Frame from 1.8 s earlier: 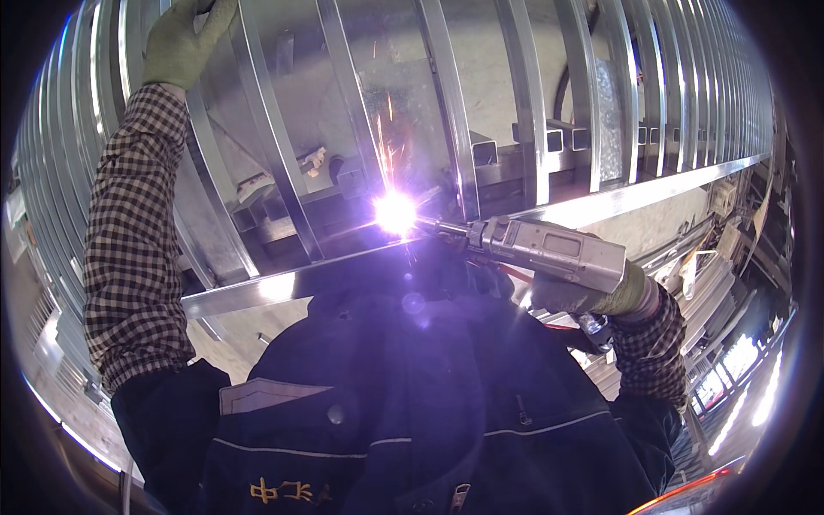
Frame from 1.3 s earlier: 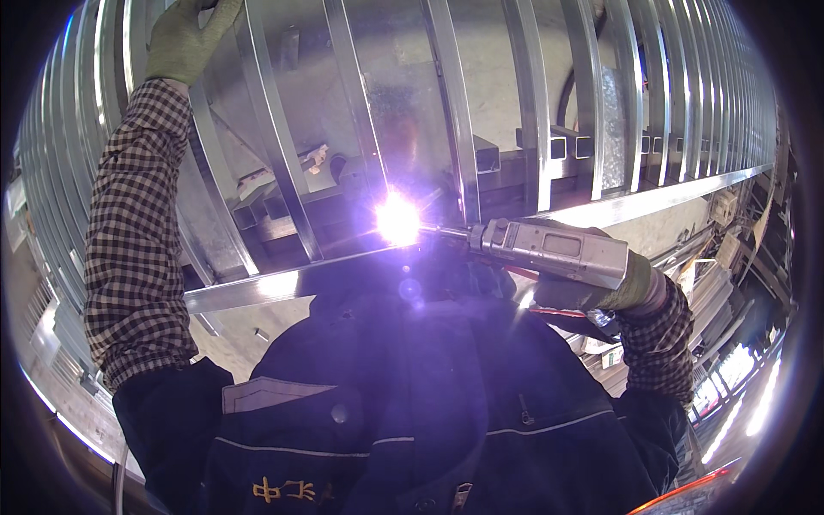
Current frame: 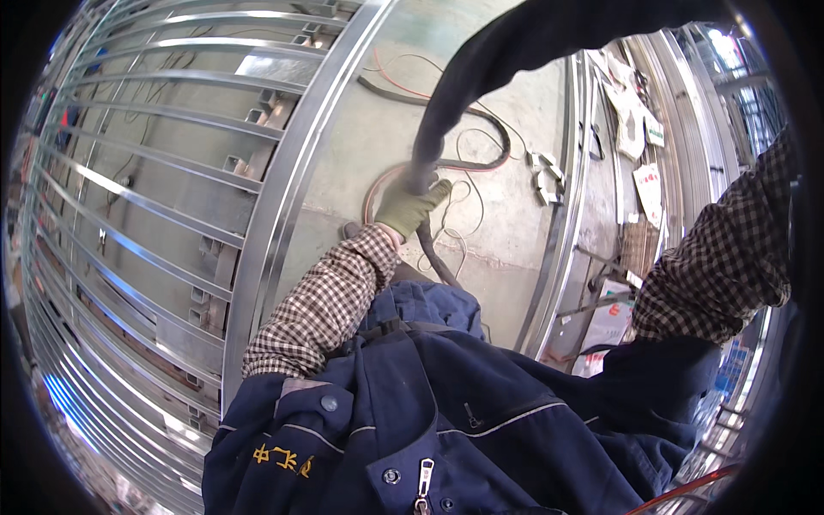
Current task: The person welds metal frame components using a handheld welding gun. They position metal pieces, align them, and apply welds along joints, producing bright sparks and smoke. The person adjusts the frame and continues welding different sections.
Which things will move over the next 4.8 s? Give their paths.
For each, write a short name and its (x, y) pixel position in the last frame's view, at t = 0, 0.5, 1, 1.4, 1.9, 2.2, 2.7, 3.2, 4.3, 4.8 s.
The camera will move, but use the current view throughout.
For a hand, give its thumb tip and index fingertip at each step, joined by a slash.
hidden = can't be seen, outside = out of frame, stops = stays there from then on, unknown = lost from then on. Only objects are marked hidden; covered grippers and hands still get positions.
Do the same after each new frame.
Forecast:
silver handheld welding gun: hidden hidden hidden hidden outside outside (297, 31) (281, 58) (280, 64) (284, 54)
black sleeved welding cable: (470, 71) (400, 55) (447, 84) (484, 112) (538, 158) (534, 86) (483, 35) (466, 48) (474, 44) (474, 43)

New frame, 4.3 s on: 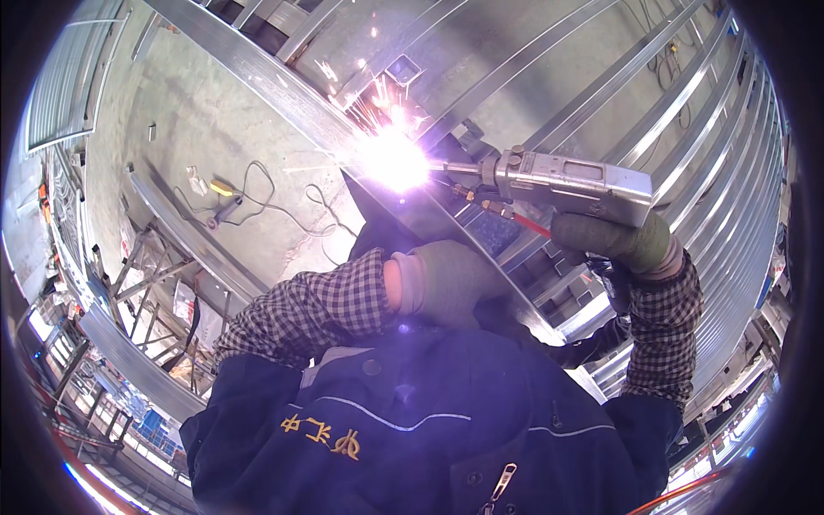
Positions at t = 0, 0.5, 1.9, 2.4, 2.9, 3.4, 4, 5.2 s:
silver handheld welding gun: (569, 184) (571, 186) (606, 304) (603, 306) (602, 308) (603, 314) (604, 318) (611, 319)
black sleeved welding cable: (509, 328) (509, 328) (545, 371) (597, 408) (598, 408) (602, 407) (599, 408) (603, 395)
left hand: (487, 328)/(497, 298) (489, 318)/(497, 294) (517, 366)/(532, 355) (522, 226)/(553, 180) (504, 202)/(580, 145) (508, 204)/(567, 146) (511, 204)/(577, 154) (503, 233)/(576, 176)
right hand: (567, 241)/(534, 177) (567, 239)/(541, 187) (595, 339)/(589, 300) (593, 342)/(586, 299) (595, 343)/(587, 301) (593, 348)/(584, 310) (594, 350)/(591, 313) (600, 350)/(599, 315)

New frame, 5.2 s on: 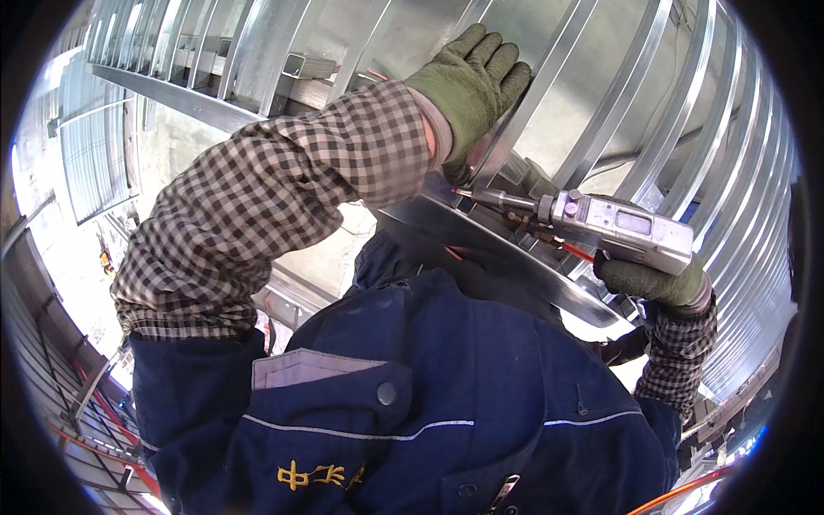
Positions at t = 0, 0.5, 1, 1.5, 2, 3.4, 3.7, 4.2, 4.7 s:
silver handheld welding gun: (614, 228) (615, 241) (624, 256) (616, 251) (624, 272) (564, 218) stops
black sleeved welding cable: (621, 348) (617, 364) (620, 365) (626, 362) (608, 380) (581, 365) stops
left hand: (452, 154)/(515, 65) (464, 136)/(533, 49) (480, 119)/(532, 45) (473, 142)/(532, 62) (487, 140)/(528, 72) (496, 152)/(536, 90) (497, 160)/(532, 91) (497, 156)/(532, 85) (489, 163)/(526, 90)
right hand: (608, 278)/(594, 225) (604, 287)/(593, 232) (614, 298)/(607, 243) (613, 298)/(602, 240) (610, 312)/(608, 255) (561, 272)/(544, 224) stops

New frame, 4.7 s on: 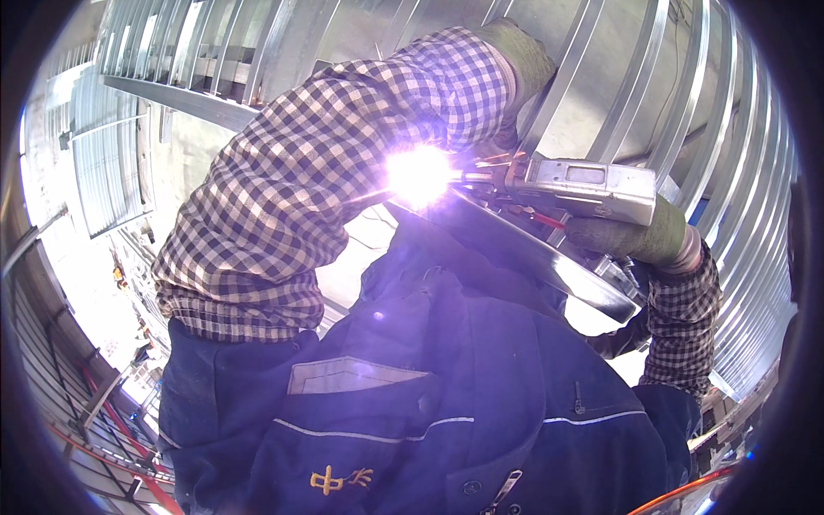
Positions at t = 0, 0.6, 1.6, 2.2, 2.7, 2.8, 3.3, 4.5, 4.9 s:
silver handheld welding gun: (579, 188) (622, 274) (507, 414) (453, 317) (459, 304) (460, 306) (470, 316) (504, 231) (505, 214)
black sleeved welding cable: (612, 344) (564, 386) (358, 320) (328, 291) (326, 293) (326, 295) (325, 305) (391, 256) (399, 248)
left hand: (500, 142)/(530, 71) (500, 131)/(529, 70) (523, 141)/(558, 78) (533, 156)/(564, 92) (545, 172)/(573, 111) (546, 175)/(572, 114) (558, 185)/(582, 128) (538, 154)/(561, 102) (542, 154)/(564, 106)
right hand: (579, 240)/(557, 196) (594, 308)/(600, 275) (465, 403)/(474, 403) (425, 309)/(484, 297) (432, 296)/(491, 288) (434, 298)/(491, 291) (442, 307)/(504, 300) (473, 222)/(530, 214) (482, 211)/(545, 201)

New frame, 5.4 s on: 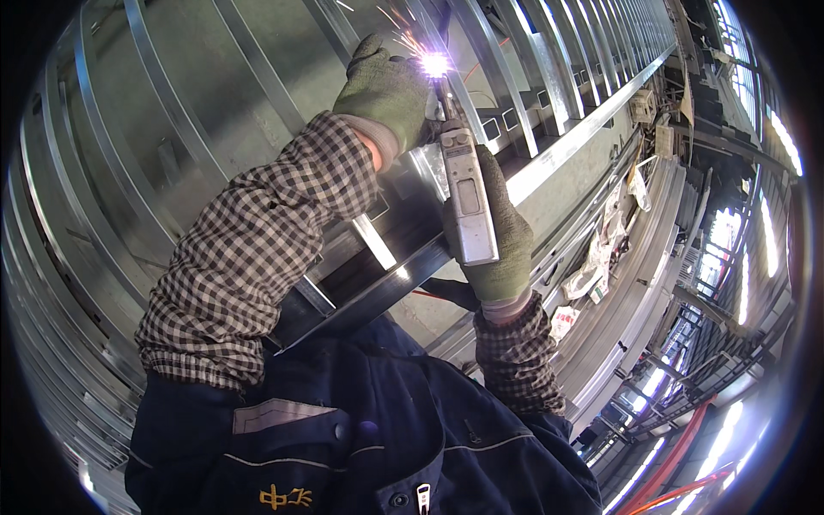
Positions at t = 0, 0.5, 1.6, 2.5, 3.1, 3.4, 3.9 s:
silver handheld welding gun: (467, 194) (474, 194) (575, 191) (503, 140) stops
black sleeved welding cable: (448, 291) (453, 290) (494, 278) (542, 222) (536, 219) stops
left hand: (416, 115)/(413, 88) (423, 112)/(417, 90) (431, 53)/outside outside/(296, 27) (315, 1)/(294, 32) outside/(304, 28) (314, 0)/(301, 28)
right hand: (452, 202)/(482, 147) (459, 207)/(487, 156) (551, 210)/(554, 181) (512, 180)/(484, 153) (508, 177)/(483, 145) stops

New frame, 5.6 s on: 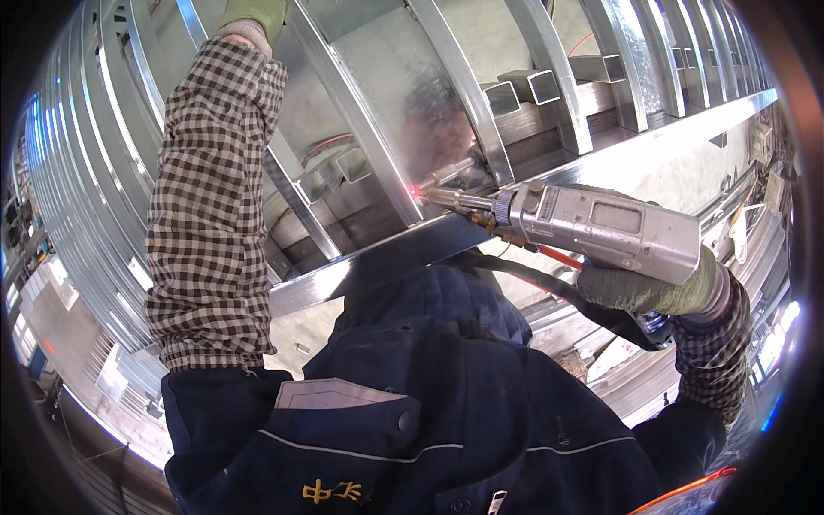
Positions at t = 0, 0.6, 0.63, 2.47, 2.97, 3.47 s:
silver handheld welding gun: (599, 228) (604, 213) (604, 213) (585, 206) (706, 109) hidden
right hand: (584, 291)/(568, 228) (598, 280)/(583, 238) (599, 280)/(583, 237) (594, 232)/(517, 161) (712, 168)/(637, 85) unknown

